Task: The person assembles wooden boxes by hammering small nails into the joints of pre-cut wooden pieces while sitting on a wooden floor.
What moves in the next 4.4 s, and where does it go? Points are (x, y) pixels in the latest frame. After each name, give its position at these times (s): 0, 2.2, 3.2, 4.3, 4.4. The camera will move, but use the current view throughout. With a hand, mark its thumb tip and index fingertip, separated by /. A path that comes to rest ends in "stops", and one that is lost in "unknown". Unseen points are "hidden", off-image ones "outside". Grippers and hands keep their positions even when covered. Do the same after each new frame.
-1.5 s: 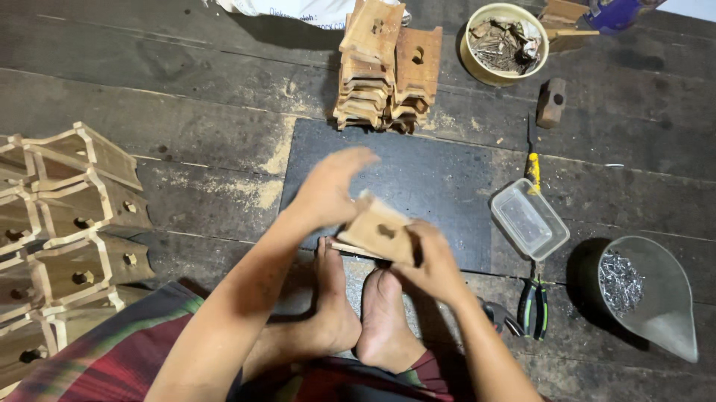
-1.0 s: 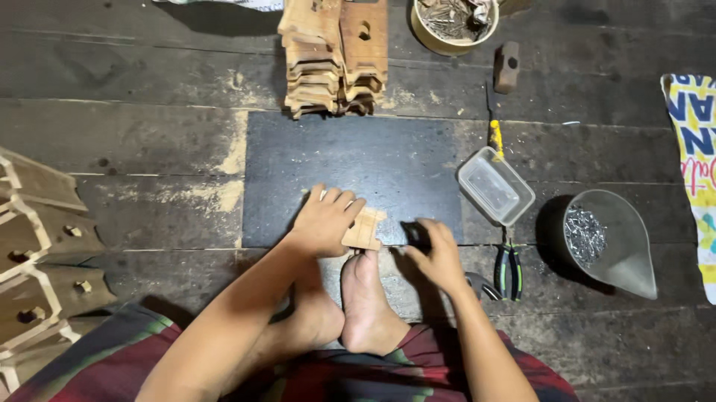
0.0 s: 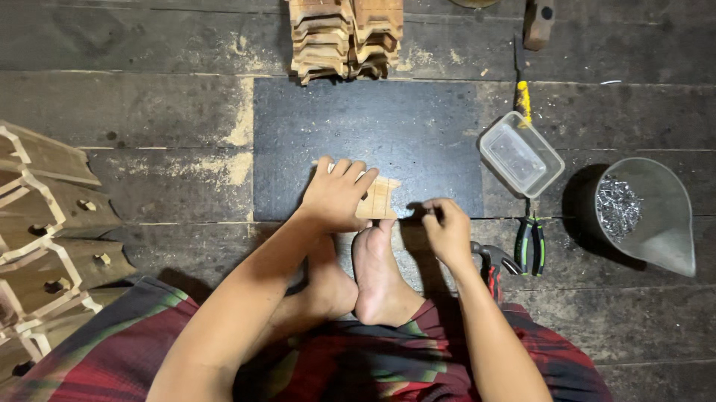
left hand: (367, 226)/(374, 173) (350, 215)/(364, 163) (366, 217)/(380, 176) stops

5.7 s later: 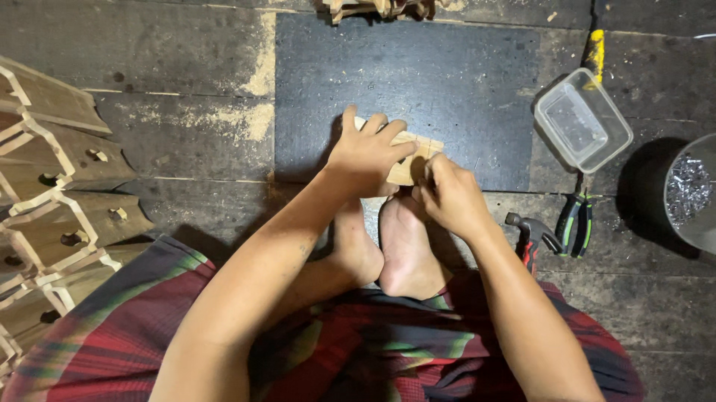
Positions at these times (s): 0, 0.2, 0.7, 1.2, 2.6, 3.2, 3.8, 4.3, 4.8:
wooden box with keyhole cutout: (401, 156) (398, 151) (394, 156) (392, 152) (393, 149) (390, 149) (387, 149) (386, 148) (385, 155)
claw hammer with red and black handle: (529, 243) (529, 243) (529, 243) (529, 244) (462, 221) (456, 206) (464, 211) (460, 209) (441, 207)
right hand: (424, 188)/(431, 178) (418, 186)/(423, 184) (468, 234)/(497, 214) (511, 253)/(528, 252) (439, 247)/(467, 217) (436, 236)/(459, 205) (438, 234)/(465, 205) (438, 234)/(464, 205) (439, 233)/(451, 201)

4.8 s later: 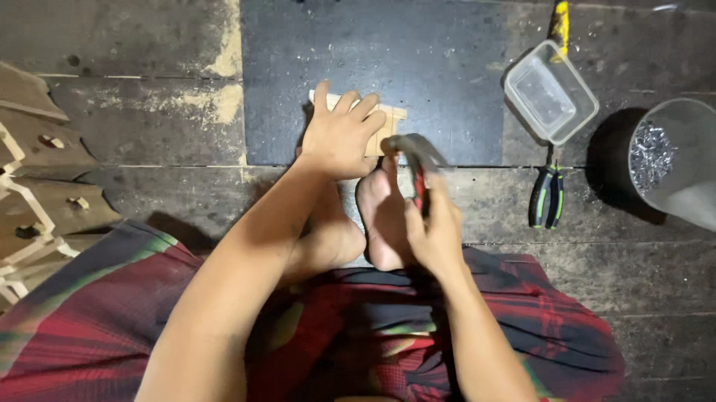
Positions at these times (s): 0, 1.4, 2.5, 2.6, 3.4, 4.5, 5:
wooden box with keyhole cutout: (361, 127) (362, 125) (362, 123) (367, 116) (373, 83) (376, 104) (375, 112)
claw hammer with red and black handle: (418, 176) (404, 185) (452, 196) (485, 199) hidden (487, 219) (487, 219)
left hand: (377, 152)/(380, 117) (373, 149)/(379, 120) (374, 155)/(388, 110) (366, 152)/(389, 113) (366, 141)/(343, 80) (337, 143)/(347, 94) (335, 146)/(352, 97)
right hand: (417, 202)/(428, 169) (402, 203)/(406, 181) (436, 212)/(457, 173) (463, 216)/(484, 183) (450, 128)/(454, 127) (458, 117)/(470, 112) (468, 114)/(471, 98)

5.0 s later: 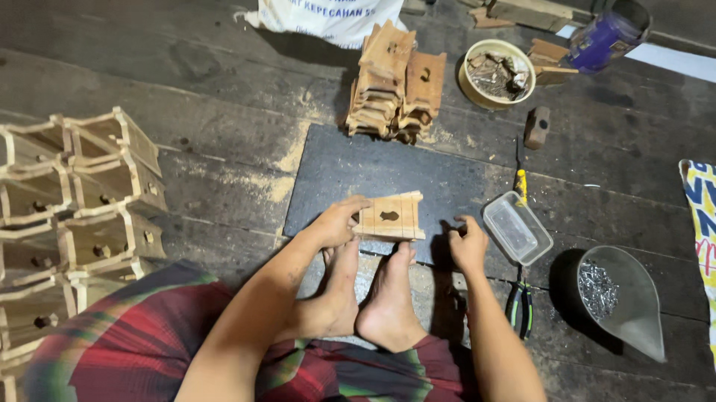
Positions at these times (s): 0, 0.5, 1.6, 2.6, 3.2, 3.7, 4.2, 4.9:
left hand: (355, 235)/(373, 204) (356, 237)/(367, 207) (366, 239)/(359, 233) stops
right hand: (454, 232)/(456, 221) (423, 245)/(420, 232) (383, 231)/(380, 225) (380, 233)/(380, 229) (380, 233)/(381, 229) (380, 232)/(385, 231) (377, 236)/(379, 237) (453, 324)/(477, 322)

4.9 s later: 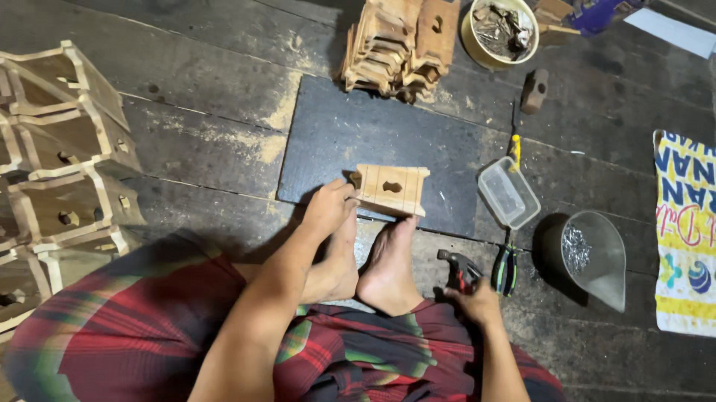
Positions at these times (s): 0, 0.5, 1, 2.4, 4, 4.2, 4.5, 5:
wooden box with keyhole cutout: (390, 191) (388, 191) (388, 188) (391, 201) (391, 180) (404, 226) (379, 185) (366, 156)
claw hammer with red and black handle: (461, 275) (453, 224) (399, 205) (396, 219) (401, 201) (400, 252) (435, 284) (446, 285)
left hand: (357, 202)/(351, 200) (356, 203)/(350, 202) (351, 201)/(348, 200) (350, 203)/(352, 203) (350, 185)/(350, 189) (358, 195)/(358, 196) (395, 212)/(388, 179) (357, 195)/(364, 202)
right hand: (446, 285)/(466, 282) (449, 246)/(468, 216) (393, 234)/(398, 202) (387, 236)/(391, 217) (387, 223)/(398, 198) (405, 252)/(407, 226) (418, 304)/(435, 273) (425, 297)/(450, 273)

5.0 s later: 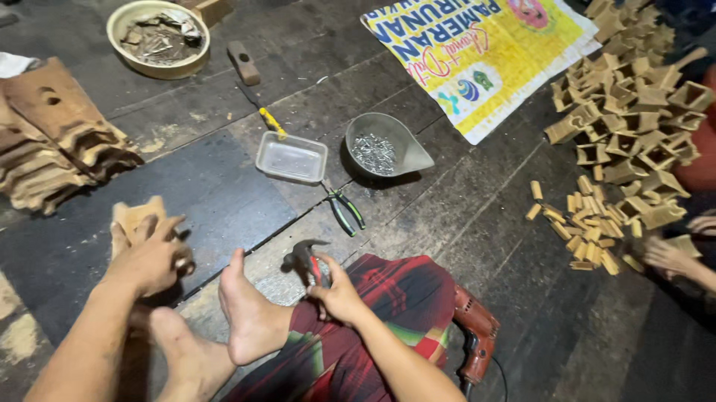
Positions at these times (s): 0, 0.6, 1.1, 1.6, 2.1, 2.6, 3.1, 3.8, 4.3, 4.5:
wooden box with keyhole cutout: (145, 232) (188, 240) (199, 238) (190, 243) (193, 241) (187, 241) (188, 241) stops
claw hammer with red and black handle: (312, 268) (359, 224) (353, 229) stops
left hand: (171, 270)/(190, 266) (175, 282)/(173, 221) (165, 219)/(165, 211) (164, 229)/(160, 217) (160, 216)/(162, 213) (167, 223)/(156, 220) stops
right hand: (308, 291)/(313, 253) (351, 234)/(366, 220) (284, 246)/(292, 213) (204, 274)/(178, 220) (198, 275)/(183, 218) (197, 273)/(181, 219) (198, 273)/(181, 219) (272, 199)/(277, 199) (246, 205)/(246, 200) (188, 246)/(186, 241)

